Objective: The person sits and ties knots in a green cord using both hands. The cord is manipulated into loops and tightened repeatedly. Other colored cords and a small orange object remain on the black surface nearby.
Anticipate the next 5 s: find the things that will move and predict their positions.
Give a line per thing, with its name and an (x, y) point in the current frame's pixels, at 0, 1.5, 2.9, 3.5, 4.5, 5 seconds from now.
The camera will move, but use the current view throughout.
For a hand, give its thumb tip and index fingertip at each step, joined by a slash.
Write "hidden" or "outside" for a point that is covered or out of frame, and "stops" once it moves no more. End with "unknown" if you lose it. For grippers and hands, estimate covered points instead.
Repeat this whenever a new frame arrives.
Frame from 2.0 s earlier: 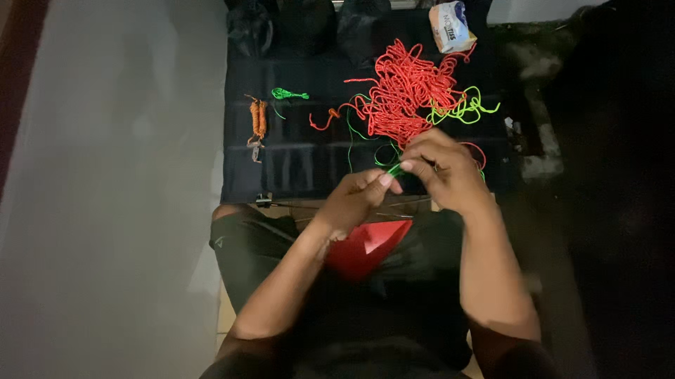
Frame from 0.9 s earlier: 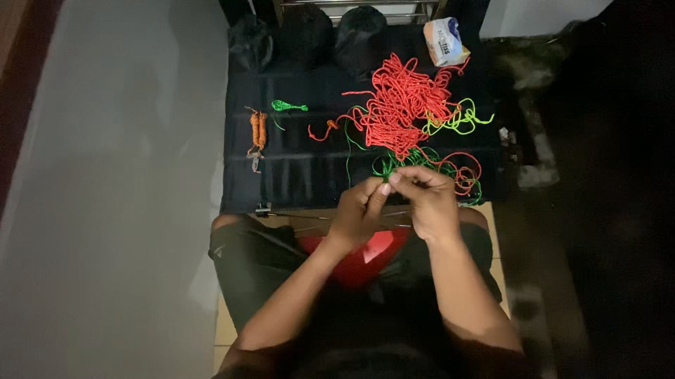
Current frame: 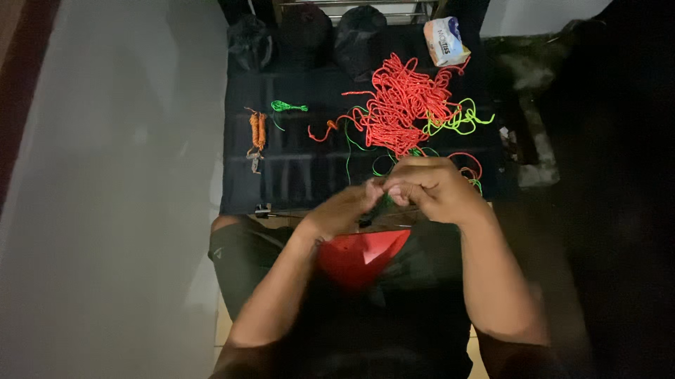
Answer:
green cord bundle: (385, 196) (328, 140) (382, 153) (388, 164) (367, 200) (370, 199)
left hand: (374, 184)/(395, 202) (326, 151)/(341, 157) (376, 168)/(386, 178) (384, 175)/(392, 188) (380, 183)/(392, 175) (384, 181)/(394, 187)
right hand: (391, 184)/(384, 192) (374, 220)/(366, 222) (391, 157)/(390, 152) (400, 151)/(402, 145) (396, 174)/(384, 176) (397, 167)/(384, 168)

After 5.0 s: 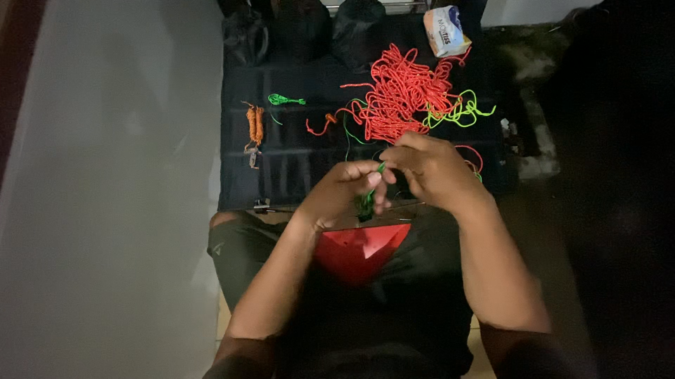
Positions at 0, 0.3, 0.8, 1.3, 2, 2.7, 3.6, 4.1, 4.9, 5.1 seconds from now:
green cord bundle: (370, 194) (367, 145) (327, 126) (365, 152) (370, 156) (219, 136) (367, 167) (360, 190) (362, 193) (350, 200)
left hand: (384, 176)/(395, 182) (368, 158)/(379, 160) (332, 141)/(340, 143) (365, 167)/(376, 170) (361, 166)/(369, 177) (219, 145)/(229, 148) (357, 173)/(358, 191) (358, 189)/(358, 212) (358, 197)/(365, 204) (347, 183)/(355, 173)
right hand: (398, 161)/(384, 163) (387, 144)/(390, 118) (365, 204)/(357, 201) (388, 163)/(381, 160) (421, 147)/(416, 140) (563, 107)/(550, 102) (366, 196)/(389, 127) (368, 193)/(360, 191) (368, 187)/(362, 190) (374, 187)/(369, 191)

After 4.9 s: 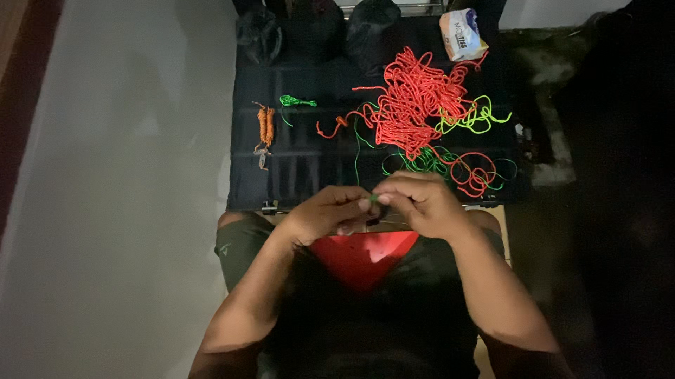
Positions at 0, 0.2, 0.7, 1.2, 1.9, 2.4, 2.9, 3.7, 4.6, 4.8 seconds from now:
green cord bundle: (373, 199) (360, 206) (360, 229) (385, 201) (401, 206) (389, 191) (405, 226) (405, 219) (412, 213) (397, 191)
left hand: (368, 203)/(376, 210) (357, 188)/(366, 177) (400, 198)/(412, 177) (386, 201)/(388, 211) (383, 216)/(395, 222) (377, 200)/(386, 194) (388, 229)/(403, 227) (391, 223)/(404, 222) (387, 216)/(400, 219) (381, 200)/(389, 197)
right hand: (380, 194)/(374, 197) (386, 194)/(381, 198) (390, 194)/(380, 202) (393, 198)/(383, 195) (413, 188)/(410, 185) (391, 217)/(390, 217) (400, 201)/(400, 200) (397, 209)/(401, 206) (398, 197)/(396, 195) (393, 209)/(396, 205)

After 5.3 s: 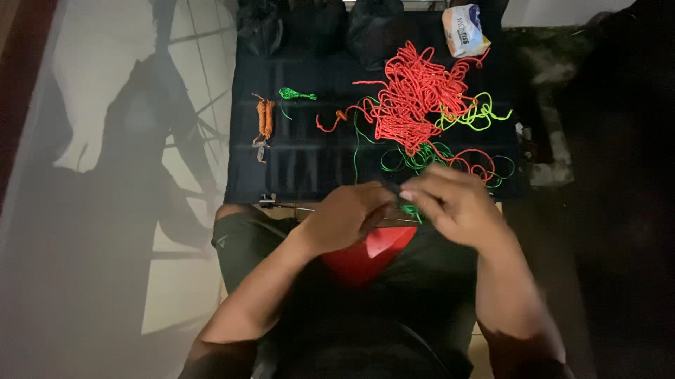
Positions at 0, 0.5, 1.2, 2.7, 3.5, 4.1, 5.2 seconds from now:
green cord bundle: (408, 211) (393, 190) (396, 189) (408, 209) (408, 195) (397, 183) (412, 198)
left hand: (389, 211)/(394, 209) (376, 197)/(378, 184) (380, 199)/(381, 194) (382, 210)/(387, 205) (392, 206)/(396, 208) (384, 194)/(387, 192) (389, 201)/(394, 201)
right hand: (408, 195)/(400, 192) (391, 217)/(390, 218) (392, 209)/(395, 208) (394, 197)/(389, 187) (395, 200)/(395, 186) (402, 213)/(399, 208) (402, 184)/(396, 169)

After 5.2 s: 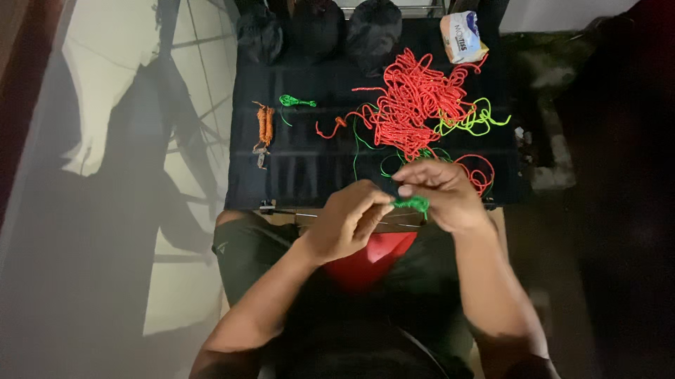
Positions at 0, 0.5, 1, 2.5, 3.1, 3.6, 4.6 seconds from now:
green cord bundle: (410, 204) (402, 185) (403, 193) (355, 153) (349, 147) (329, 139) (383, 160)
left hand: (387, 207)/(392, 207) (390, 210)/(384, 190) (385, 204)/(389, 206) (343, 176)/(351, 174) (340, 165)/(346, 167) (322, 160)/(327, 160) (364, 171)/(369, 172)
right hand: (400, 190)/(394, 176) (398, 194)/(398, 184) (396, 204)/(398, 195) (389, 206)/(387, 213) (400, 206)/(396, 204) (424, 199)/(419, 193) (371, 197)/(368, 174)

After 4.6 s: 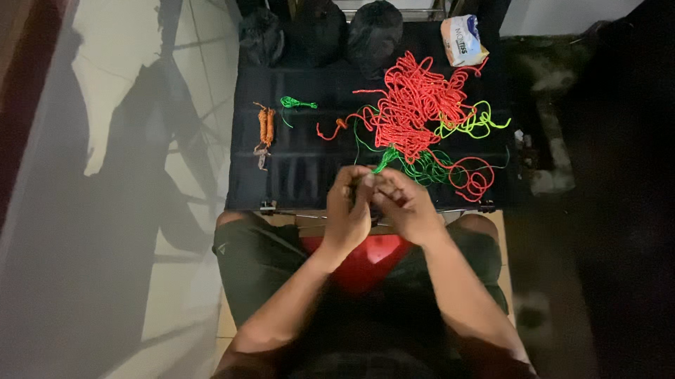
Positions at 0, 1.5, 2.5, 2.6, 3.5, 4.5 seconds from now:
green cord bundle: (384, 162) (394, 198) (390, 198) (394, 193) (385, 196) (404, 215)
left hand: (365, 172)/(370, 173) (378, 187)/(390, 197) (374, 182)/(400, 201) (385, 193)/(392, 205) (373, 193)/(377, 186) (376, 212)/(383, 211)
right hand: (372, 199)/(369, 175) (394, 217)/(386, 215) (394, 197)/(391, 189) (394, 196)/(392, 189) (402, 205)/(390, 205) (388, 193)/(386, 197)

